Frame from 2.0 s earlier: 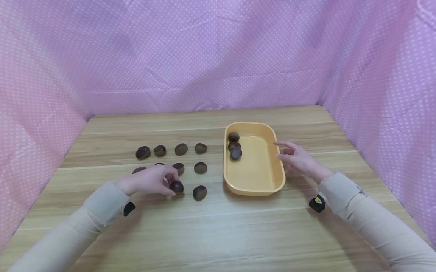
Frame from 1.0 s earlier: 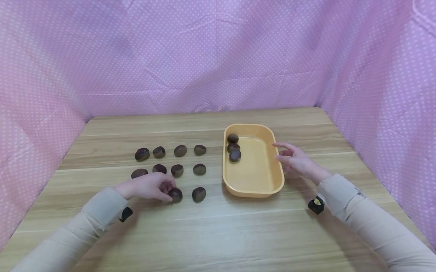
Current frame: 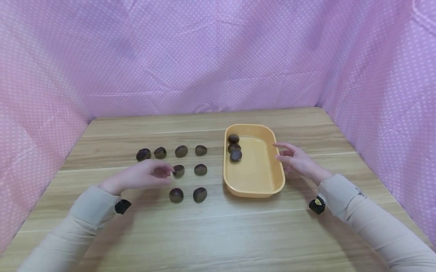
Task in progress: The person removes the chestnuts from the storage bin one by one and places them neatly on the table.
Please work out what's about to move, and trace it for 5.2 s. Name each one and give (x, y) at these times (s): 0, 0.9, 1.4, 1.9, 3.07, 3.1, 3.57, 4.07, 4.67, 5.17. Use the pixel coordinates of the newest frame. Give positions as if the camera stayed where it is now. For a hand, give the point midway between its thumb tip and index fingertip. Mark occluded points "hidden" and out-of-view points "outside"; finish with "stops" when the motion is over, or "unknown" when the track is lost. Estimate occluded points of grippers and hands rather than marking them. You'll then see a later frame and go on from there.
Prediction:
dark brown chestnut: (236, 156) (236, 156) (236, 156) (236, 156) (236, 156) (236, 156) hidden hidden (242, 161) (245, 156)
left hand: (169, 178) (220, 155) (251, 144) (261, 139) (245, 156) (244, 156) (239, 157) (232, 161) (245, 163) (249, 157)

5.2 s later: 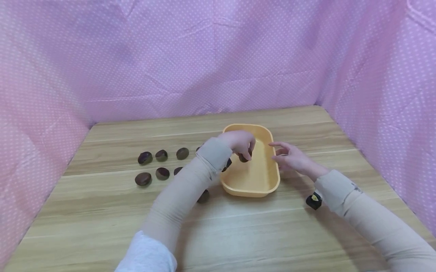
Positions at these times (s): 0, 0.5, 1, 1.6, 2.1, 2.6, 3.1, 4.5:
dark brown chestnut: (245, 156) (240, 153) (227, 155) (193, 164) (156, 181) (154, 196) (159, 198) (157, 196)
left hand: (248, 157) (244, 153) (230, 155) (196, 164) (159, 180) (157, 197) (162, 200) (178, 169)

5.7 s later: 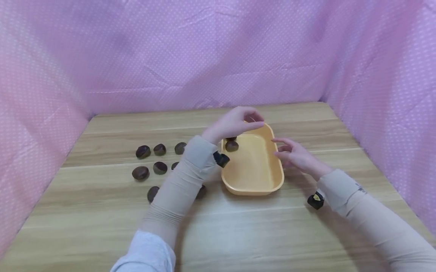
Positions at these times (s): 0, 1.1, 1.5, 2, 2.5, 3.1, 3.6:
left hand: (262, 124) (243, 141) (236, 144) (231, 147) (230, 146) (234, 144) unknown

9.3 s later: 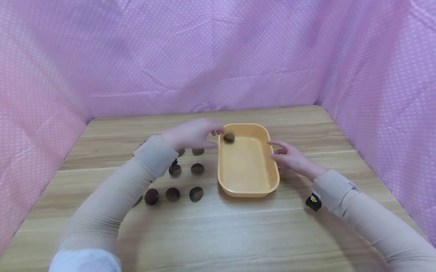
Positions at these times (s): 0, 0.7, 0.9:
left hand: (219, 140) (235, 136) (234, 135)

